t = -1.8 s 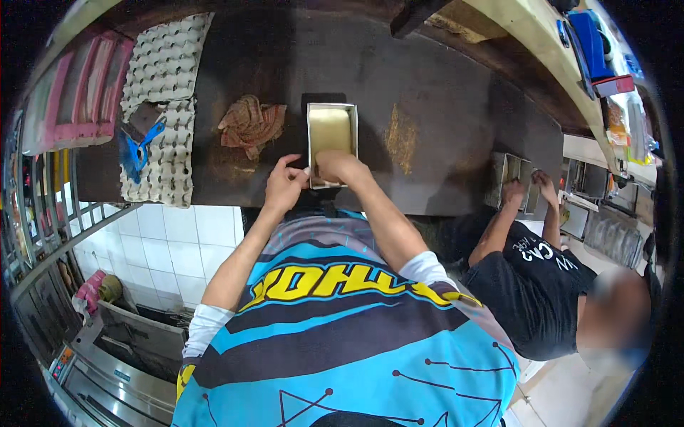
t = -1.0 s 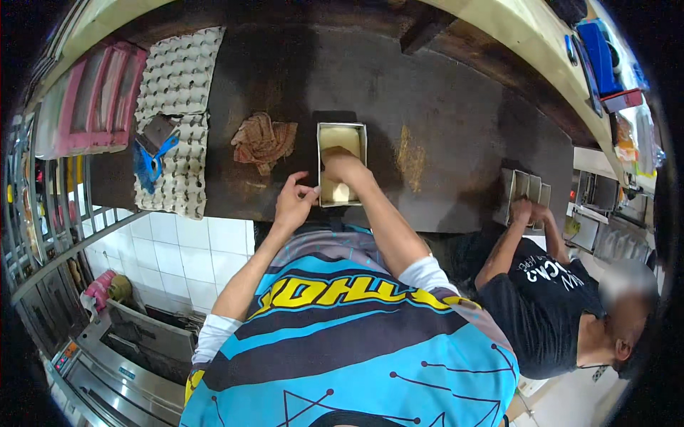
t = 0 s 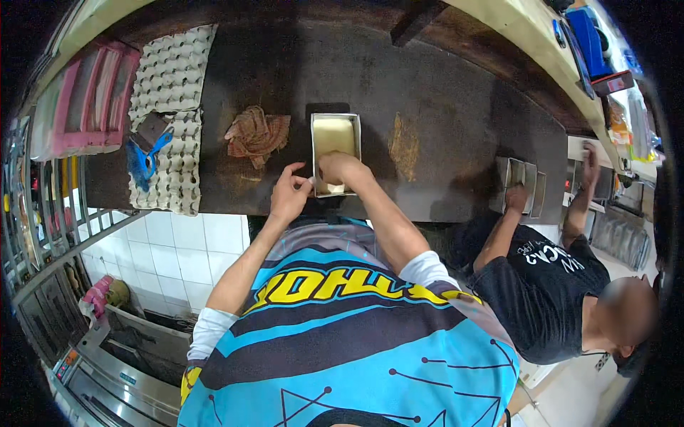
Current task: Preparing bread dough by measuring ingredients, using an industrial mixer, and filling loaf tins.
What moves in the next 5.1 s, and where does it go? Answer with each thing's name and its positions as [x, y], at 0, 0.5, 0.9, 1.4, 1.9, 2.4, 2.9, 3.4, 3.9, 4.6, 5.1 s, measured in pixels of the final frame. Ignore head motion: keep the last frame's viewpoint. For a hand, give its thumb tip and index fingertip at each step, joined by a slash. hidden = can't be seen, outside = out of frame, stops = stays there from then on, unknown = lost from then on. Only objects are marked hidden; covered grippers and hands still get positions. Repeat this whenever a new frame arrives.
right hand: [323, 176]/[331, 173] [319, 185]/[332, 178] [329, 183]/[333, 181] [328, 187]/[332, 184] [328, 162]/[329, 162] [322, 142]/[323, 140] [322, 140]/[324, 138] [320, 140]/[322, 134] [325, 157]/[324, 154] [318, 185]/[326, 180] [323, 174]/[325, 167]

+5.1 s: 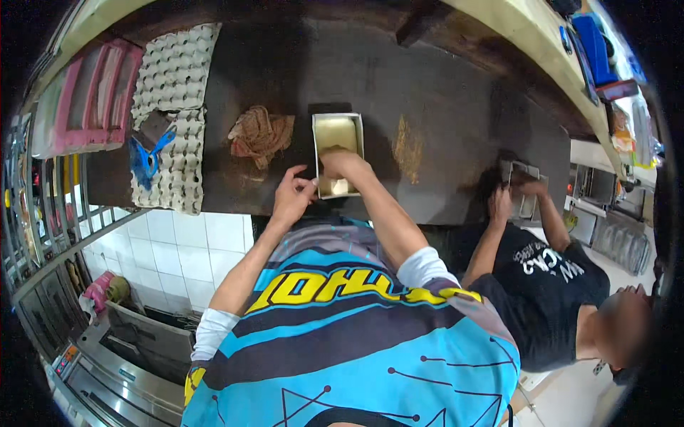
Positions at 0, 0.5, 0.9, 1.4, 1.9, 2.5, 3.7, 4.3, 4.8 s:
left hand: [317, 179]/[305, 166] [318, 183]/[305, 170] [313, 182]/[301, 167] [279, 164]/[273, 155] [315, 192]/[313, 182] [323, 192]/[320, 167] [320, 197]/[317, 175] stops
right hand: [326, 174]/[329, 167] [325, 139]/[327, 137] [323, 183]/[324, 181] [312, 146]/[316, 144] [359, 153]/[361, 150] [333, 145]/[333, 140] [338, 194]/[338, 189] [332, 192]/[336, 187] [335, 178]/[336, 171]

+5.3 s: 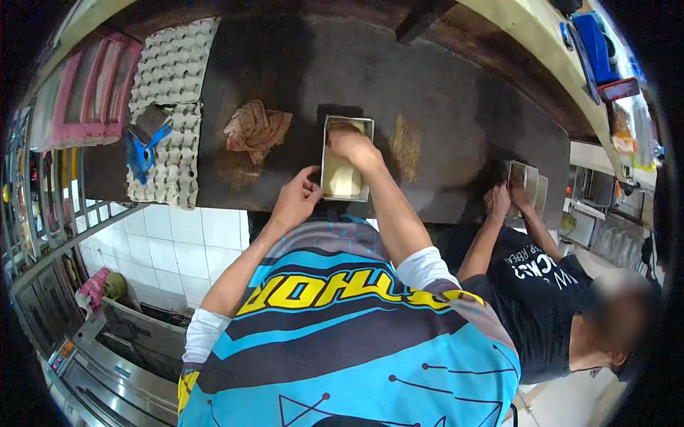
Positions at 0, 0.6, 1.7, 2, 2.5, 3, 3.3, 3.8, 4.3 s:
metal loaf tin with dough: [347, 158] [328, 141] stops
left hand: [318, 190]/[315, 169] [294, 151]/[288, 134] [291, 166]/[278, 151] [289, 165]/[275, 150] [290, 163]/[275, 149] [290, 160]/[273, 145] [291, 162]/[276, 146] [292, 163]/[281, 148] [289, 164]/[275, 149]
right hand: [335, 145]/[336, 143] [344, 151]/[338, 147] [315, 159]/[314, 156] [326, 152]/[328, 149] [339, 139]/[341, 135] [315, 142]/[314, 140] [300, 154]/[302, 147] [302, 164]/[306, 159] [297, 159]/[304, 150]

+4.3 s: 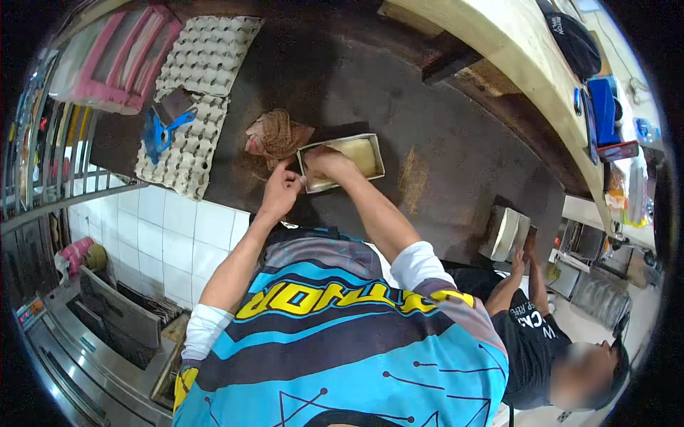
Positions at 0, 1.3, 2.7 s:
metal loaf tin with dough: [341, 162] [339, 167] [358, 180]
left hand: [303, 180]/[292, 162] [301, 181]/[289, 165] [216, 241]/[216, 236]
right hand: [311, 176]/[318, 169] [351, 174]/[354, 173] [359, 157]/[360, 156]

